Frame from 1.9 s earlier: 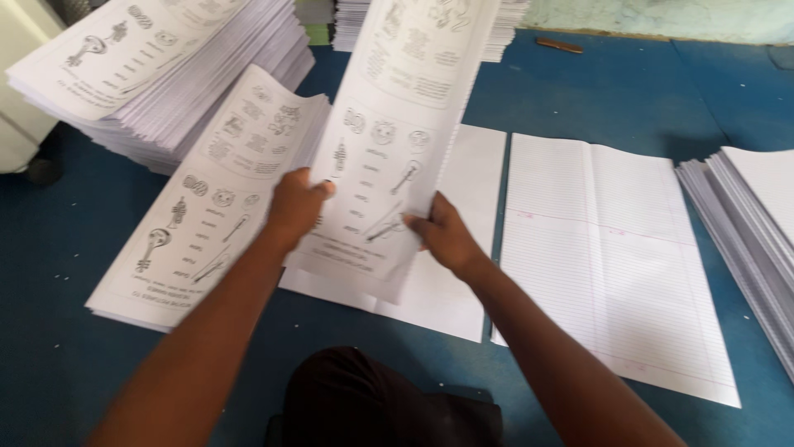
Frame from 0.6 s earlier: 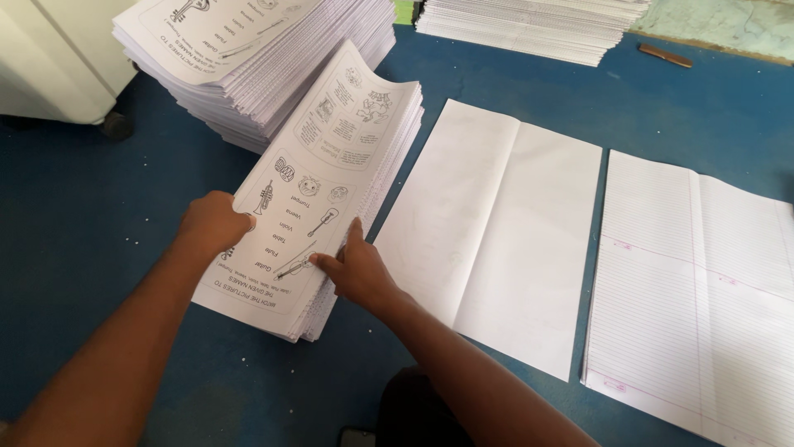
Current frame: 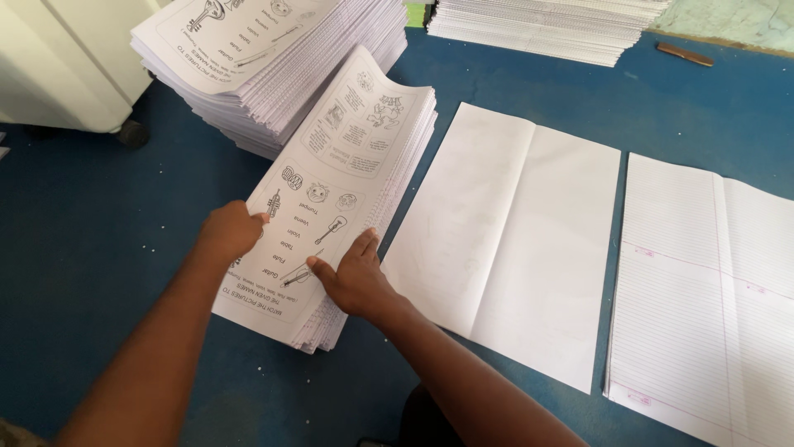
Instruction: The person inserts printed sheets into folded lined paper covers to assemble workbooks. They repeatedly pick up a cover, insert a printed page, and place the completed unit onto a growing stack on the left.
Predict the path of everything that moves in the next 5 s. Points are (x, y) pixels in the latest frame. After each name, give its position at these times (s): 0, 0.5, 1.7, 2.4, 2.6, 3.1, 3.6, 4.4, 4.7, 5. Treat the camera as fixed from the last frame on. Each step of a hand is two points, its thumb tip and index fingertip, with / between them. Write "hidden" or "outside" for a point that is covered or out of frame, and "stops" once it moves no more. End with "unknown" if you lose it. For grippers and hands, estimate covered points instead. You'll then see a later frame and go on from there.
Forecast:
folded booklet with printed picture cover: (325, 199) (315, 192) (284, 177) stops
large lined sheet with pink margins: (720, 296) (720, 296) (720, 296) (718, 304) (719, 304) (721, 306) (701, 308) (708, 316) stops
left hand: (274, 212)/(252, 216) (304, 192)/(303, 159) (582, 357)/(566, 345) (585, 338)/(586, 340) (589, 330)/(583, 324) (626, 326)/(614, 343) (587, 352)/(579, 356) (589, 364)/(575, 373) stops
right hand: (305, 258)/(371, 228) (392, 234)/(407, 224) (631, 420)/(633, 402) (632, 386)/(629, 383) (635, 385)/(635, 384) (648, 374)/(652, 395) (724, 375)/(714, 374) outside outside outside

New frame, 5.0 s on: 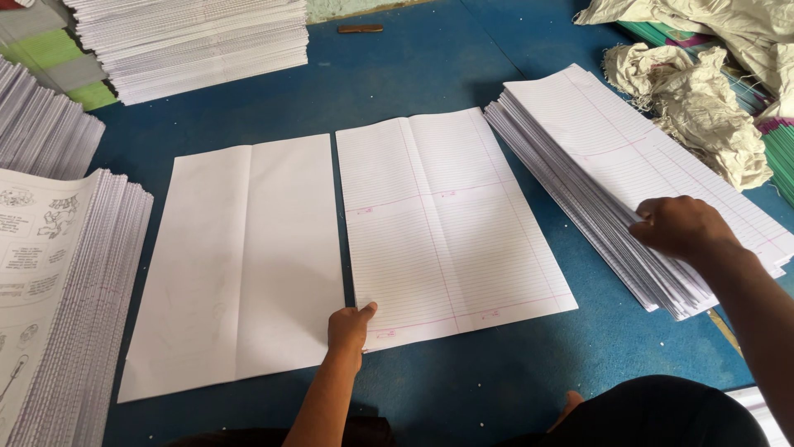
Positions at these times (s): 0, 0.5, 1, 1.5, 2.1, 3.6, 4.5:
folded section of lined paper: (639, 168) (633, 169) (629, 175) (627, 177) (615, 166) (486, 200) (487, 207)
right hand: (633, 229)/(646, 215) (640, 225)/(705, 218) (638, 230)/(695, 234) (661, 235)/(692, 243) (665, 203)/(665, 196) (536, 225)/(538, 212) (537, 226)/(538, 216)

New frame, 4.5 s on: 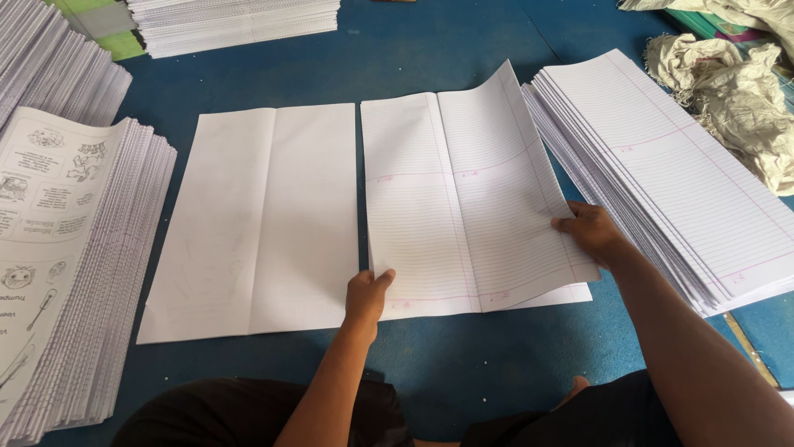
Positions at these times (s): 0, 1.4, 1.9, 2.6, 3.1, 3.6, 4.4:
folded section of lined paper: (511, 196) (504, 190) (504, 190) (496, 191) (496, 189) (489, 175) (366, 184)
large lined sheet with pink margins: (453, 199) (501, 190) (504, 190) (496, 191) (496, 189) (489, 175) (366, 184)
left hand: (391, 271)/(392, 284) (527, 241)/(528, 253) (459, 261)/(459, 262) (470, 262)/(468, 263) (468, 266)/(462, 268) (461, 252)/(461, 250) (191, 267)/(188, 270)
right hand: (555, 220)/(557, 210) (547, 206)/(549, 221) (550, 223)/(551, 224) (519, 224)/(536, 231) (526, 232)/(537, 243) (522, 220)/(525, 211) (396, 236)/(402, 227)

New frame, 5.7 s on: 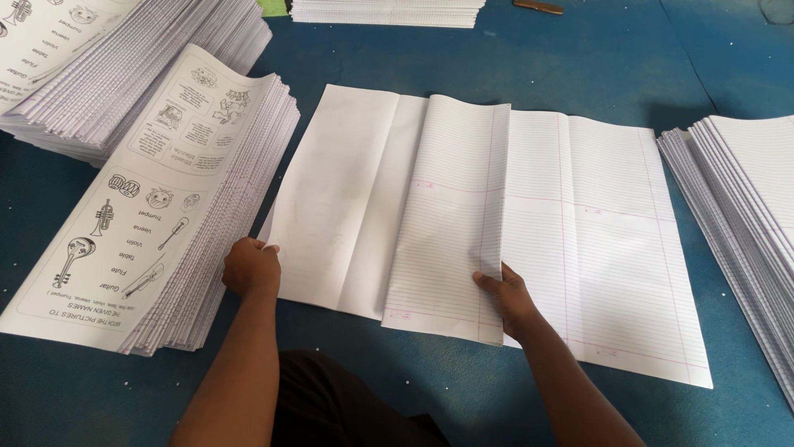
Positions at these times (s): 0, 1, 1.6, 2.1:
folded section of lined paper: (453, 214) (453, 212) (435, 205) (426, 205)
large lined sheet with pink margins: (453, 214) (453, 212) (435, 205) (426, 205)
white cover sheet printed on one side: (360, 199) (363, 196) (362, 190) (379, 179)
left hand: (274, 248)/(265, 252) (284, 231)/(273, 243) (324, 221)/(331, 227) (355, 227)/(364, 232)
right hand: (476, 275)/(479, 267) (476, 273)/(479, 264) (457, 263)/(460, 251) (441, 255)/(444, 242)

